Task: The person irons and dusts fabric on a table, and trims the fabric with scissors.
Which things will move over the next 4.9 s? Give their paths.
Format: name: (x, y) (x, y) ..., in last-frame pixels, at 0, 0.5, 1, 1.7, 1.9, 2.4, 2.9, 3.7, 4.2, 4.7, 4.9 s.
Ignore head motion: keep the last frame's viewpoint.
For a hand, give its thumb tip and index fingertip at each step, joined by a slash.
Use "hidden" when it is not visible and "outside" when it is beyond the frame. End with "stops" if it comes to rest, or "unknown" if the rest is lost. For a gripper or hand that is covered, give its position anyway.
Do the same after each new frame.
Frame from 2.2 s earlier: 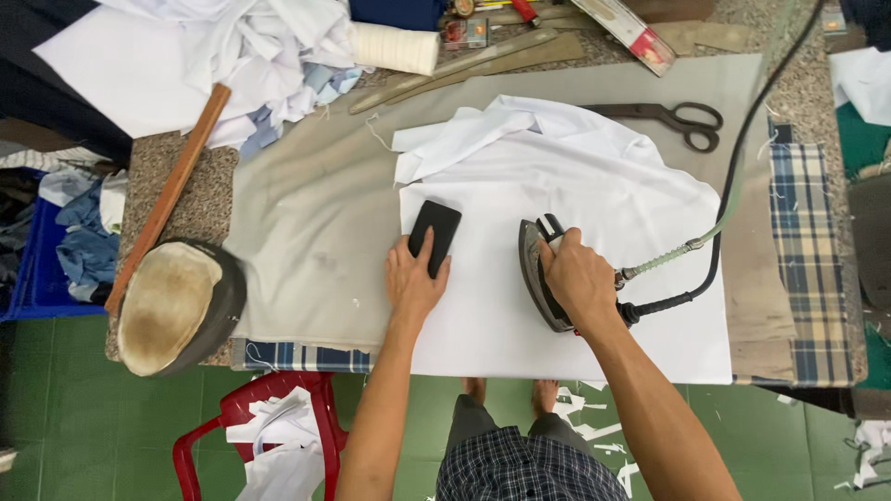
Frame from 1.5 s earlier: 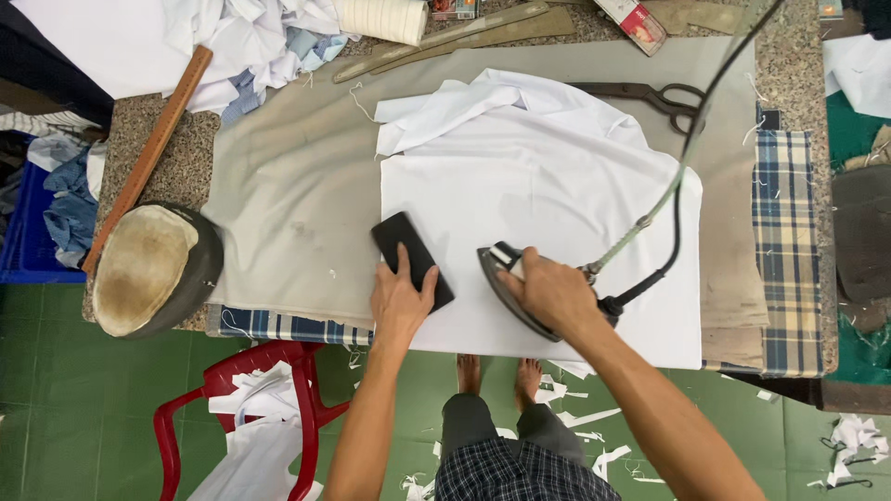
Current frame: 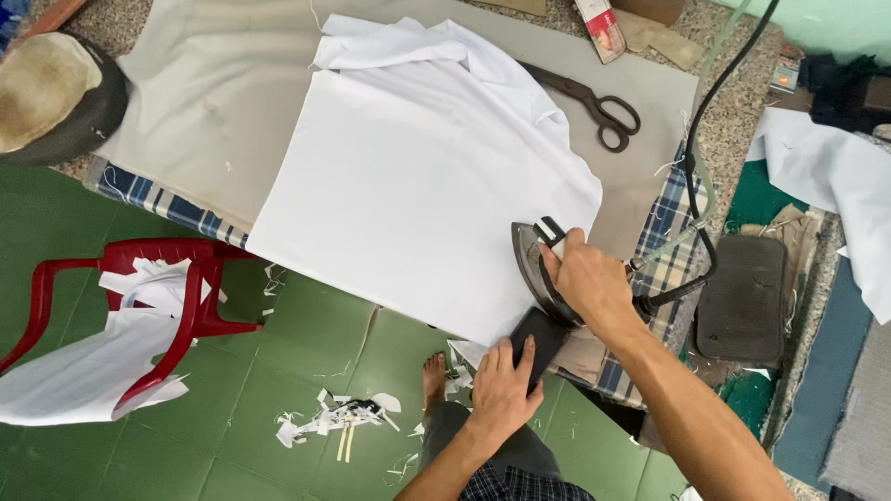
steam iron: (554, 276) (556, 237) (616, 290) (471, 273) (369, 230) (317, 129) (432, 199) (569, 295) (734, 336) (750, 328) (743, 329)
black rectangular block: (533, 349) (547, 330) (562, 314) (304, 199) (258, 218) (240, 160) (370, 140) (521, 272) (587, 283) (468, 246) (347, 207)
left hand: (539, 379)/(530, 339) (558, 362)/(540, 320) (569, 337)/(559, 298) (334, 226)/(318, 194) (298, 252)/(283, 218) (280, 204)/(272, 172) (380, 181)/(389, 145) (531, 298)/(524, 256) (587, 307)/(579, 262) (452, 271)/(465, 241) (340, 237)/(345, 202)
right hand: (543, 249)/(577, 256) (544, 203)/(577, 205) (621, 254)/(645, 272) (452, 249)/(487, 250) (327, 213)/(362, 207) (276, 95)/(312, 99) (425, 152)/(447, 177) (574, 268)/(593, 289) (773, 300)/(779, 333) (719, 360)/(792, 335) (577, 307)/(627, 287)

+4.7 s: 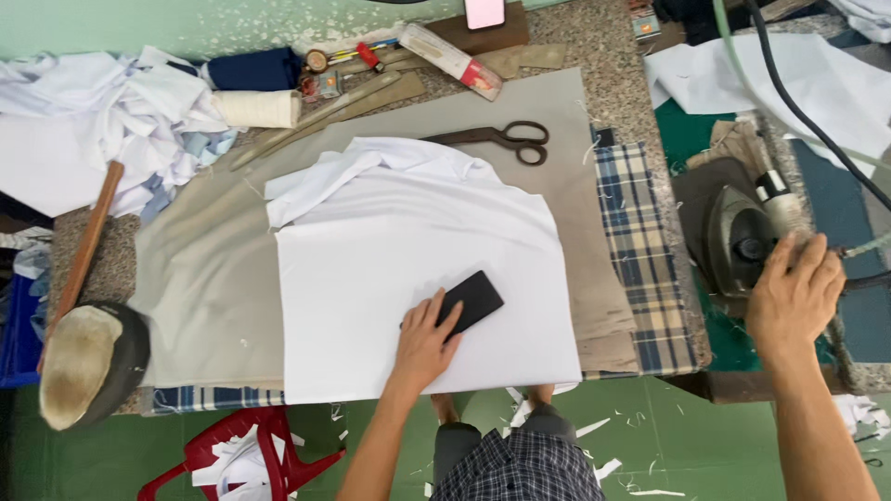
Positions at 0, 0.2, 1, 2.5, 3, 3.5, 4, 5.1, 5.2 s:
steam iron: (752, 244) (746, 248) (746, 248) (746, 248) (760, 240) (436, 352) (295, 324) (382, 310) (402, 308)
black rectangular block: (459, 308) (348, 327) (201, 312) (446, 323) (492, 331) (291, 375) (261, 398) (303, 302) (325, 295)
left hand: (462, 332)/(460, 301) (358, 350)/(348, 321) (343, 392)/(321, 357) (461, 342)/(448, 310) (512, 350)/(504, 313) (327, 377)/(306, 360) (318, 411)/(295, 382) (338, 310)/(321, 285) (359, 303)/(342, 278)
right hand: (741, 287)/(786, 235) (581, 309)/(612, 271) (470, 388)/(480, 344) (733, 285)/(808, 248) (764, 203)/(771, 208) (425, 356)/(433, 322) (271, 344)/(289, 316) (357, 287)/(387, 291) (378, 283)/(407, 288)

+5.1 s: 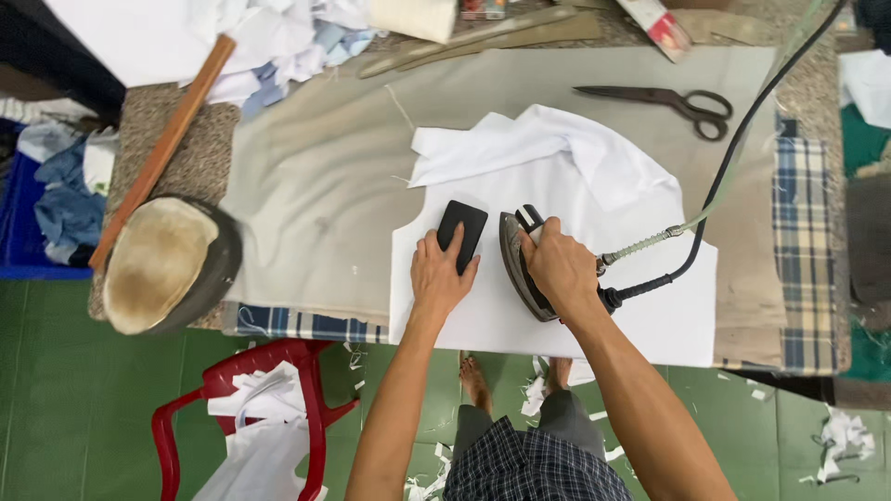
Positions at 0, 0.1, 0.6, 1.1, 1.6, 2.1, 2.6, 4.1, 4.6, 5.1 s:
steam iron: (535, 264) (558, 266) (671, 278) (719, 279) (699, 306) (492, 300) (550, 305) outside (889, 274) (878, 280)
black rectangular block: (458, 239) (482, 237) (606, 254) (651, 266) (495, 276) (405, 289) (481, 276) (732, 264) (725, 279) (418, 268)
left hand: (476, 257)/(461, 226) (500, 253)/(486, 222) (621, 276)/(611, 239) (663, 288)/(657, 251) (511, 298)/(501, 265) (421, 296)/(404, 275) (499, 294)/(483, 259) (758, 282)/(731, 244) (736, 304)/(719, 260) (437, 281)/(416, 247)
right hand: (520, 234)/(547, 245) (546, 234)/(572, 246) (676, 248)/(699, 263) (728, 247)/(755, 264) (704, 277)/(728, 288) (466, 292)/(486, 276) (535, 281)/(560, 287) outside outside (647, 303)/(672, 267)

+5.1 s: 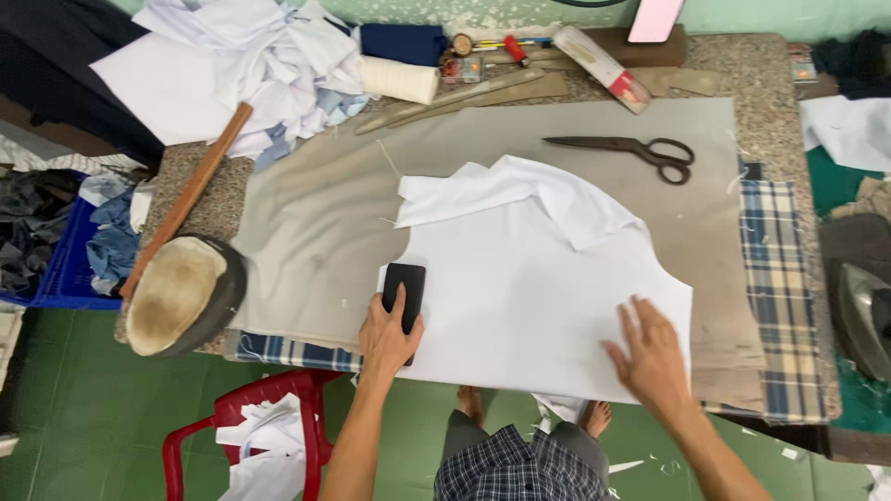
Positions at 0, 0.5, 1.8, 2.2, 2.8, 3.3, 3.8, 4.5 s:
steam iron: (866, 323) (866, 323) (866, 323) (866, 323) (866, 323) outside (514, 361) (412, 286)
black rectangular block: (402, 306) (306, 287) (306, 287) (305, 285) (680, 349) (514, 330) (347, 365) (375, 355)
left hand: (419, 318)/(400, 287) (419, 334)/(405, 296) (418, 341)/(394, 311) (326, 291)/(301, 268) (675, 373)/(677, 339) (526, 352)/(513, 321) (371, 368)/(346, 352) (393, 373)/(395, 347)
right hand: (617, 341)/(638, 306) (558, 357)/(577, 322) (620, 397)/(637, 365) (636, 414)/(650, 383) outside outside (490, 380)/(492, 344) (368, 294)/(387, 270)

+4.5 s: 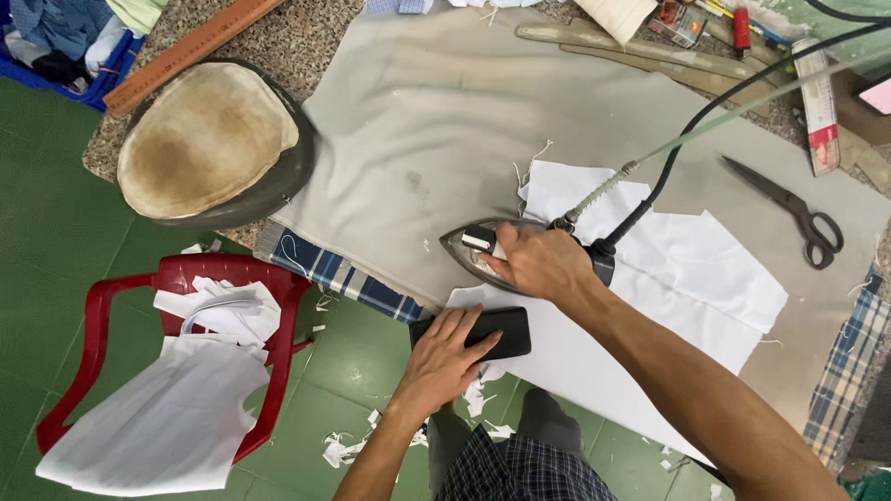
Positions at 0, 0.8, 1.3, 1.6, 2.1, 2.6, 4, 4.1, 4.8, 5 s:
steam iron: (508, 256) (617, 319) (677, 368) (597, 350) (517, 273) (522, 260) (744, 401) (750, 402) (827, 385) (853, 400)
black rectangular block: (476, 337) (567, 286) (577, 296) (497, 323) (469, 336) (478, 322) (718, 356) (717, 361) (782, 402) (687, 356)
left hand: (481, 359)/(500, 334) (559, 304)/(569, 273) (567, 308)/(574, 277) (500, 328)/(494, 301) (482, 353)/(481, 321) (482, 338)/(484, 305) (692, 369)/(700, 334) (689, 371)/(700, 337) (740, 413)/(748, 375) (640, 368)/(663, 342)
right hand: (484, 258)/(515, 239) (635, 299)/(651, 310) (700, 358)/(710, 361) (601, 354)/(609, 333) (497, 270)/(523, 257) (514, 244)/(542, 244) (779, 379)/(787, 401) (782, 384)/(791, 404) (848, 405)/(884, 387) (872, 435)/outside

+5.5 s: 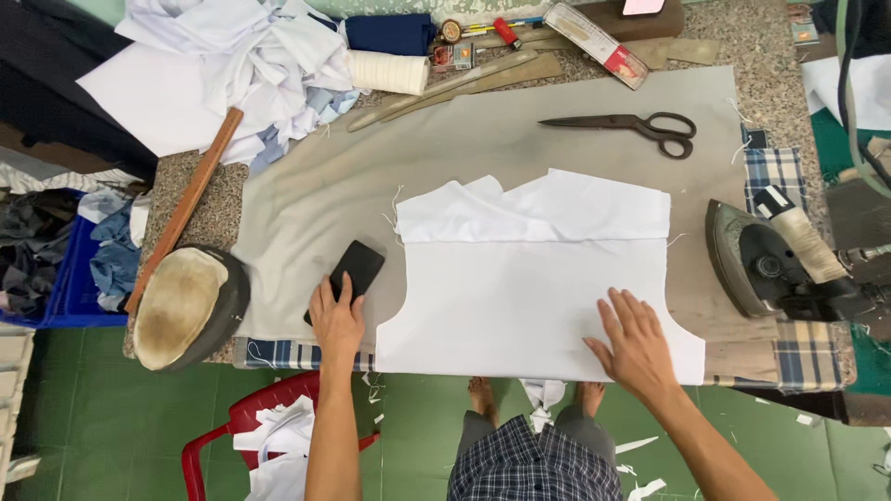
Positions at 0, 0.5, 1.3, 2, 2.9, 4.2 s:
black rectangular block: (348, 280) (315, 266) stops
white shirt fabric panel: (535, 281) (524, 291) (529, 297) (528, 291) (528, 291) (544, 298)
left hand: (362, 295)/(351, 272) (459, 363)/(442, 322) (473, 251)/(466, 252) (464, 362)/(445, 327) (451, 383)/(429, 345) (567, 321)/(548, 297)
right hand: (589, 337)/(605, 296) (566, 382)/(580, 340) (532, 248)/(539, 251) (576, 354)/(584, 312) (603, 394)/(618, 355) (758, 243)/(761, 215)

